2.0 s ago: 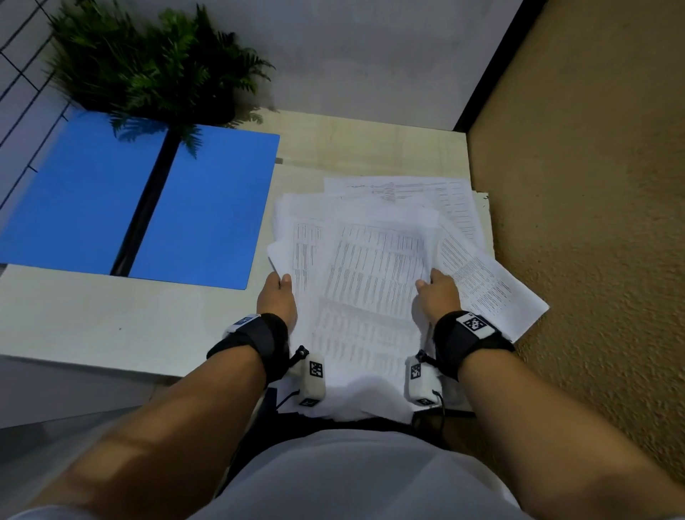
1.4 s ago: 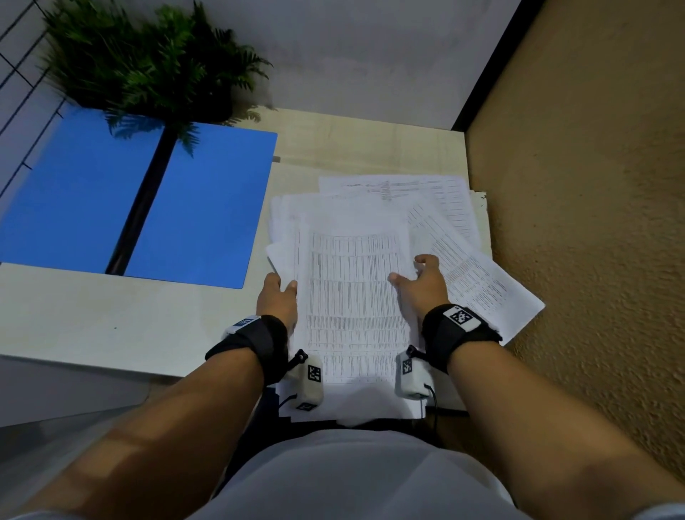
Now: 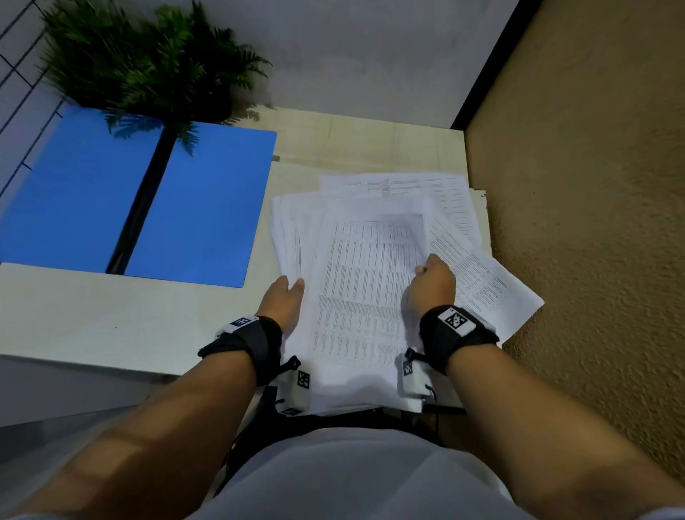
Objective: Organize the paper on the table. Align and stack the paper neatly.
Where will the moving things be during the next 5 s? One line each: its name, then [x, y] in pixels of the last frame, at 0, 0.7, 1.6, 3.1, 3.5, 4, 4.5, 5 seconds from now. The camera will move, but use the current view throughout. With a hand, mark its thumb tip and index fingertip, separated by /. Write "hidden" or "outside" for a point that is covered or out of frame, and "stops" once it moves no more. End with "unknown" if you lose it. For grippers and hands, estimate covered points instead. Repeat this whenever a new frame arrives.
stack of printed white paper: [359, 297] [342, 298] [337, 290] [346, 270] [368, 299] [391, 193] [413, 185] [416, 186]
left hand: [297, 279]/[300, 286] [300, 301]/[288, 286] [306, 289]/[290, 284] [282, 283]/[288, 256] [315, 291]/[313, 280] [361, 236]/[343, 207] [367, 191]/[349, 154] [385, 195]/[365, 150]
right hand: [429, 275]/[420, 263] [431, 251]/[449, 236] [518, 196]/[513, 191] [466, 242]/[463, 240] [448, 259]/[425, 277] [445, 229]/[448, 208] [456, 205]/[485, 176] [457, 199]/[505, 161]

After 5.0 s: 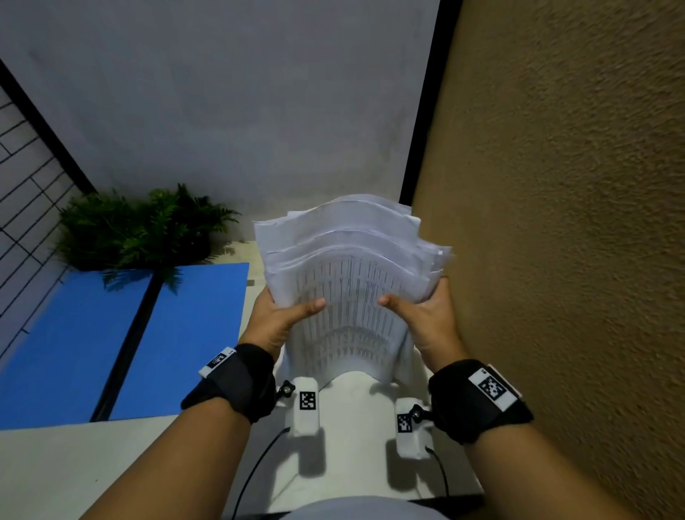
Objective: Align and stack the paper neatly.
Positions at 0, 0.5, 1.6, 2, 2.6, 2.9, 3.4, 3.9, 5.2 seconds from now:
stack of printed white paper: [350, 295] [348, 298] [345, 311] [342, 312] [345, 313] [345, 317] [351, 309] [352, 308] [346, 309]
left hand: [326, 307]/[311, 274] [301, 271]/[280, 247] [284, 252]/[284, 248] [272, 255]/[278, 252] [266, 252]/[279, 263] [273, 259]/[279, 265] [324, 290]/[288, 259] stops
right hand: [377, 300]/[410, 265] [403, 254]/[440, 214] [399, 270]/[402, 251] [400, 269]/[399, 258] [422, 266]/[419, 271] [402, 270]/[402, 257] [400, 264]/[408, 247] [383, 278]/[424, 242] [428, 255]/[426, 249]

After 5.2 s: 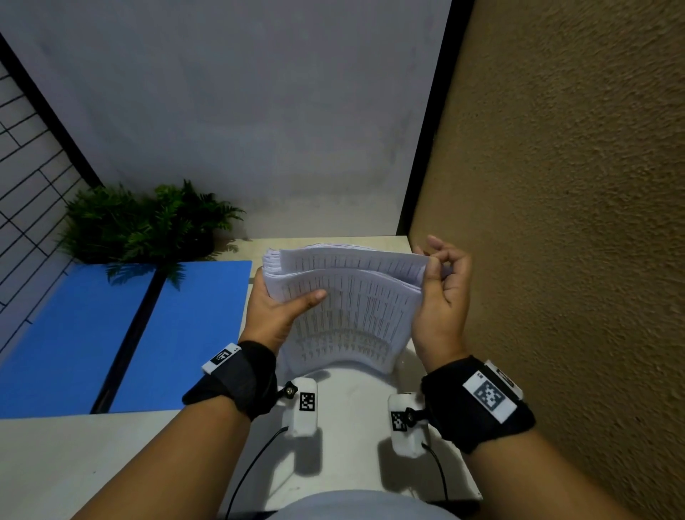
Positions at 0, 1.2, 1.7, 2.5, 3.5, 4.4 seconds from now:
stack of printed white paper: [347, 311] [340, 307] [345, 305] [350, 295] [345, 312] [343, 313]
left hand: [324, 292]/[293, 263] [323, 287]/[273, 243] [331, 301]/[278, 245] [327, 296]/[314, 274] [325, 300]/[296, 266] [321, 307]/[296, 268]
right hand: [431, 259]/[429, 254] [387, 269]/[396, 250] [387, 263]/[399, 249] [368, 287]/[394, 259] [400, 285]/[427, 263] [436, 294]/[432, 278]

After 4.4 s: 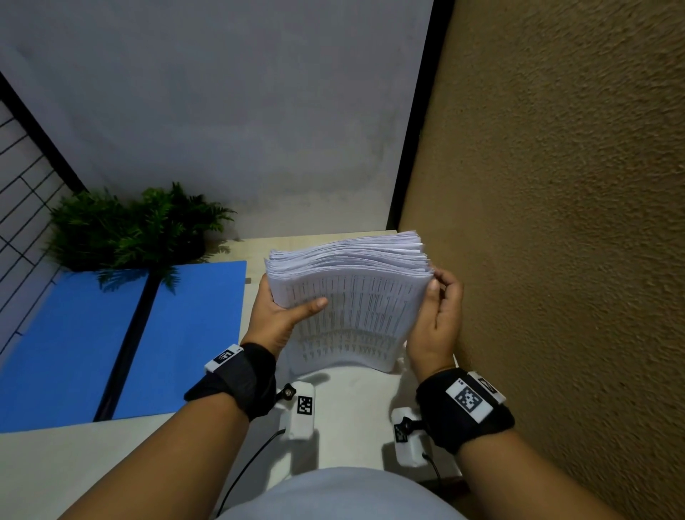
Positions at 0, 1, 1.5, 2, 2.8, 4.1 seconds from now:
left hand: [327, 301]/[298, 265] [317, 306]/[308, 284] [316, 278]/[286, 260] [325, 295]/[281, 249] [280, 242]/[286, 237] [311, 278]/[304, 267]
right hand: [435, 282]/[431, 267] [377, 293]/[431, 243] [375, 283]/[399, 262] [366, 291]/[407, 255] [378, 269]/[393, 253] [370, 304]/[382, 282]

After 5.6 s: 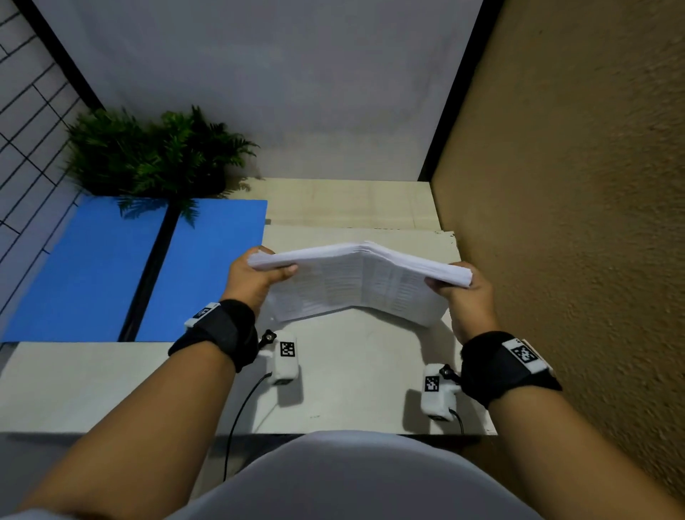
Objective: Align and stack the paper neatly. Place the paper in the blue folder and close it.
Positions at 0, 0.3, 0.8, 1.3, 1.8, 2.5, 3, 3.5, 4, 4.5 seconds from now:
stack of printed white paper: [361, 279] [361, 280] [361, 284] [359, 275] [346, 280] [263, 239] [200, 255] [223, 294] [218, 297] hidden
blue folder with black spine: [151, 270] [151, 270] [151, 270] [151, 270] [151, 270] [137, 258] [113, 304] [146, 311] [53, 308] [199, 299]
left hand: [298, 272]/[276, 264] [301, 269]/[280, 255] [291, 253]/[266, 241] [290, 282]/[280, 261] [292, 283]/[285, 272] [140, 311]/[123, 311] [158, 375]/[157, 387] [73, 380]/[31, 370] [70, 328]/[63, 305] [182, 324]/[170, 323]
right hand: [429, 284]/[439, 276] [432, 282]/[447, 247] [424, 294]/[441, 259] [424, 287]/[434, 268] [382, 278]/[375, 261] [288, 251]/[291, 236] [220, 268]/[231, 256] [237, 300]/[270, 293] [235, 288]/[273, 282] [242, 274]/[266, 293]

